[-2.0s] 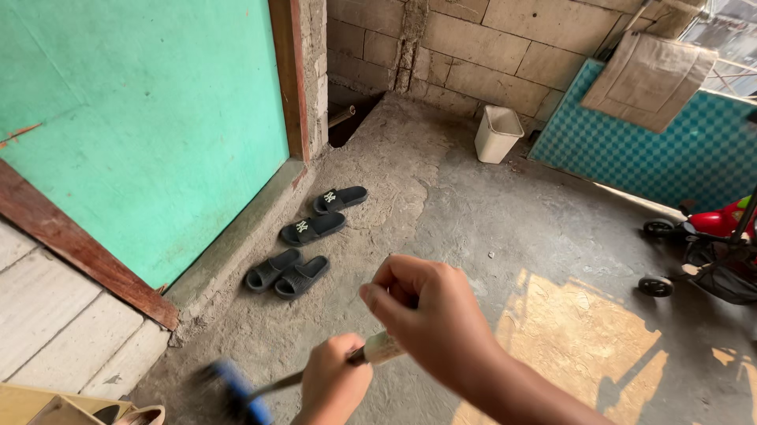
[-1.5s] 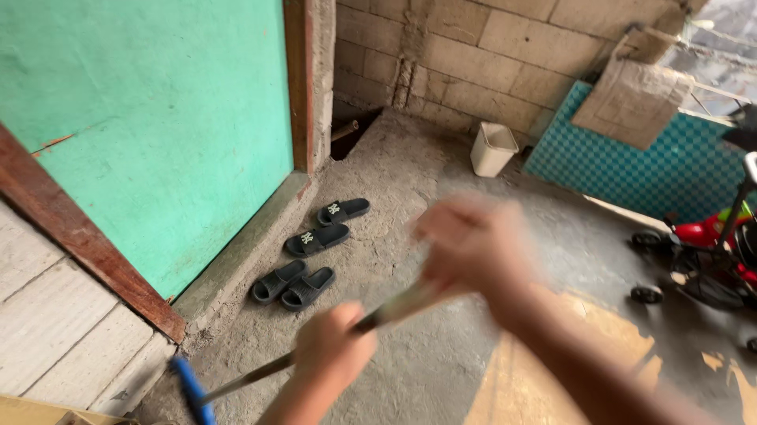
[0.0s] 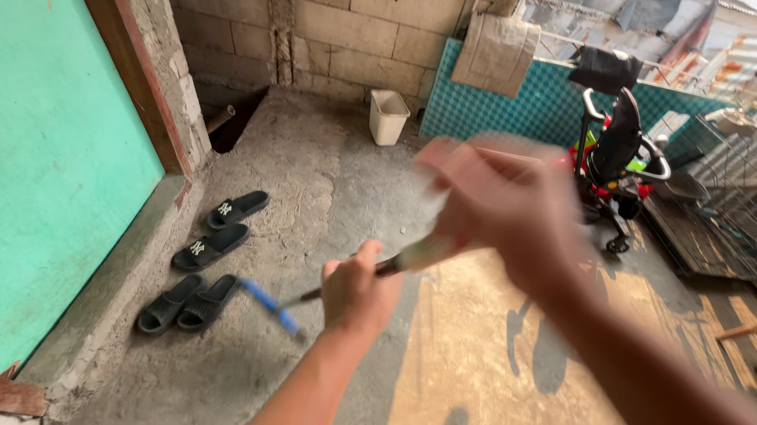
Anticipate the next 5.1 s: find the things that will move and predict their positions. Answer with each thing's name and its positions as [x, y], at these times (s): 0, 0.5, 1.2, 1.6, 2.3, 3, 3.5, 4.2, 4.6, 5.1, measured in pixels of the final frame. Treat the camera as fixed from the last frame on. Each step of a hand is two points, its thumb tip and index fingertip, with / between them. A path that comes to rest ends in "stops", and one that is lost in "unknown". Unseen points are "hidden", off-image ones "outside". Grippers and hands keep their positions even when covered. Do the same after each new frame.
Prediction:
broom with blue head: [349, 281] [413, 376] [375, 230] [300, 233] [482, 356] [450, 306] [476, 348] [650, 355] [517, 297] [525, 275]
left hand: [399, 262]/[388, 275] [416, 387]/[406, 391] [412, 218]/[401, 238] [353, 251]/[352, 252] [500, 401]/[516, 385] [501, 356]/[502, 351] [484, 374]/[496, 380] outside/[664, 408] [512, 330]/[520, 331] [542, 316]/[527, 315]
right hand: [452, 169]/[445, 185] [419, 291]/[436, 307] [452, 119]/[442, 131] [312, 192]/[324, 200] [491, 242]/[483, 257] [644, 285]/[623, 294] [543, 316]/[536, 329] outside [579, 272]/[572, 281] [643, 278]/[629, 283]

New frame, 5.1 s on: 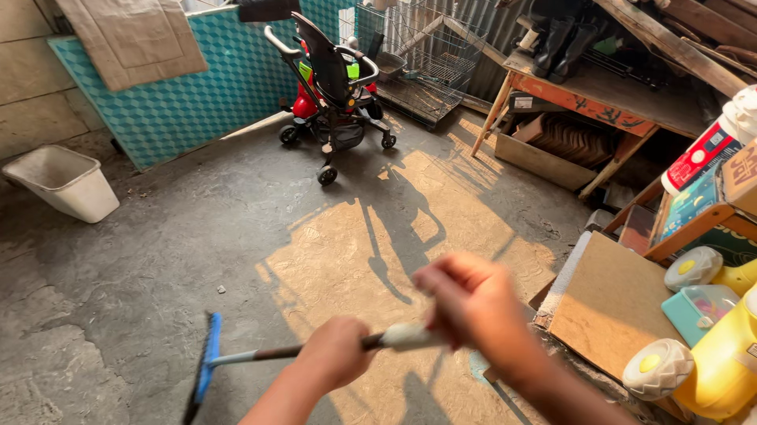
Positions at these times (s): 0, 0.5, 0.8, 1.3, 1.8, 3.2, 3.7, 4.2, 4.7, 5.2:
broom with blue head: [325, 347] [343, 326] [317, 325] [364, 314] [411, 288] [369, 346] [483, 289] [341, 320] [184, 258] [138, 379]
left hand: [378, 347]/[365, 358] [373, 343]/[372, 338] [358, 331]/[353, 338] [399, 331]/[399, 326] [455, 291]/[448, 307] [388, 359]/[391, 358] [528, 296]/[515, 306] [370, 336]/[372, 330] [278, 233]/[251, 251] [179, 348]/[175, 380]
right hand: [423, 275]/[417, 288] [387, 262]/[386, 278] [418, 263]/[410, 274] [410, 251]/[410, 266] [549, 165]/[537, 179] [441, 303]/[442, 314] [641, 185]/[628, 194] [371, 270]/[372, 281] [245, 99]/[249, 98] [64, 208]/[88, 224]

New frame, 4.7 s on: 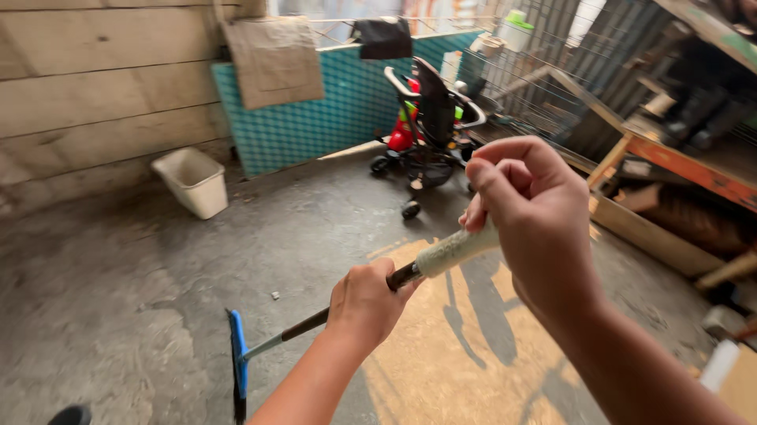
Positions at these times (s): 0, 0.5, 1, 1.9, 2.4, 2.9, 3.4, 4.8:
broom with blue head: [355, 301] [302, 417] outside hidden hidden outside hidden outside
left hand: [420, 280]/[389, 293] [312, 381]/[306, 413] outside outside outside outside outside outside
right hand: [475, 167]/[473, 165] [290, 248]/[296, 262] outside unknown

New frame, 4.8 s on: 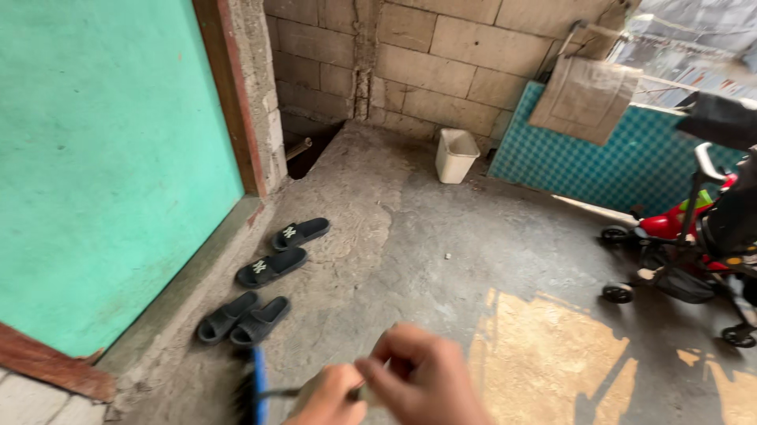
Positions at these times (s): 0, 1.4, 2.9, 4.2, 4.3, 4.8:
broom with blue head: [325, 393] outside [341, 347] [409, 382] [445, 351] [476, 383]
left hand: [358, 398]/[359, 395] [240, 410]/[239, 424] [393, 312]/[390, 338] [431, 372]/[432, 376] [460, 346]/[457, 349] [482, 358]/[483, 367]
right hand: [365, 365]/[373, 373] [194, 372]/[208, 382] [447, 193]/[441, 213] [464, 309]/[472, 337] [468, 320]/[477, 338] [581, 258]/[569, 272]

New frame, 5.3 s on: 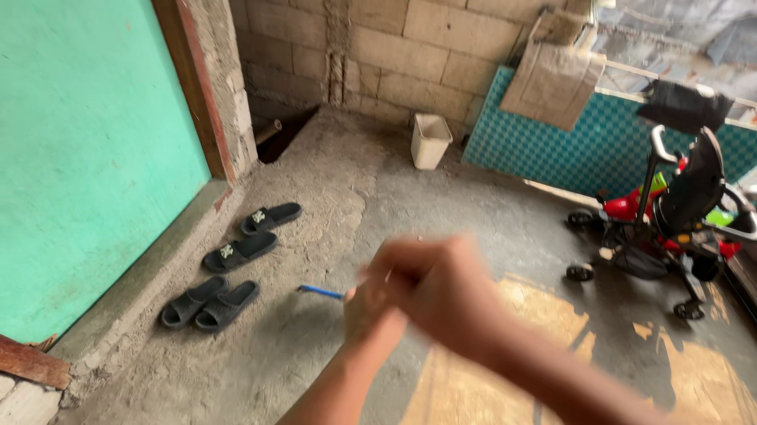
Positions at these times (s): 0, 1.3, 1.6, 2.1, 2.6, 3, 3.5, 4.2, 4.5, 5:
broom with blue head: [361, 297] outside outside outside outside [427, 400] outside [499, 405] [471, 413] [438, 307]
left hand: [376, 279]/[392, 269] outside outside [455, 410]/outside outside [438, 351]/[438, 359] outside [487, 365]/[491, 376] [471, 380]/[472, 388] [465, 275]/[454, 291]
right hand: [383, 265]/[391, 269] [380, 390]/[374, 382] outside [587, 268]/[558, 285] outside [514, 267]/[497, 268] [449, 420]/outside [580, 258]/[566, 264] [524, 340]/[542, 351] [541, 166]/[535, 176]

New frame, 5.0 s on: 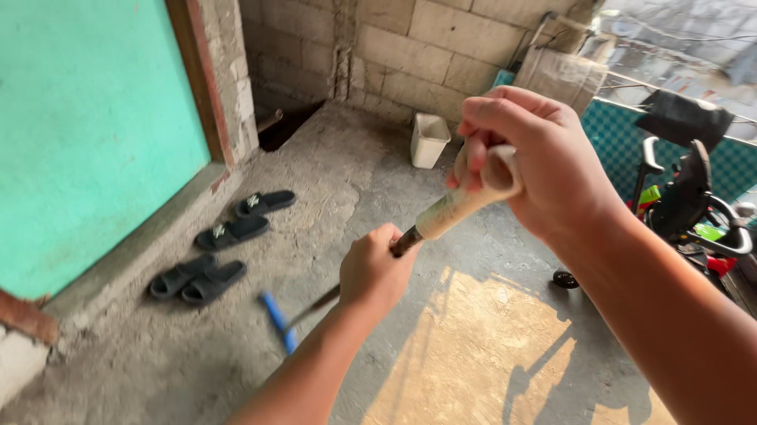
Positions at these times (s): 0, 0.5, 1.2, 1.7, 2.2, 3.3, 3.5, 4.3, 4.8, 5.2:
broom with blue head: [373, 268] [308, 316] outside [368, 394] outside outside [403, 386] [333, 313] [333, 243] [348, 209]
left hand: [414, 246]/[402, 261] [361, 311]/[350, 322] outside [383, 399]/[400, 402] outside outside [412, 393]/[418, 400] [378, 304]/[377, 288] [380, 237]/[384, 250] [364, 213]/[363, 223]
right hand: [463, 132]/[459, 141] [290, 277]/[313, 297] [385, 335]/[389, 349] [360, 347]/[354, 388] [591, 394]/outside [464, 352]/[456, 383] [426, 313]/[419, 353] [463, 189]/[451, 189] [334, 203]/[338, 222] [411, 125]/[407, 114]

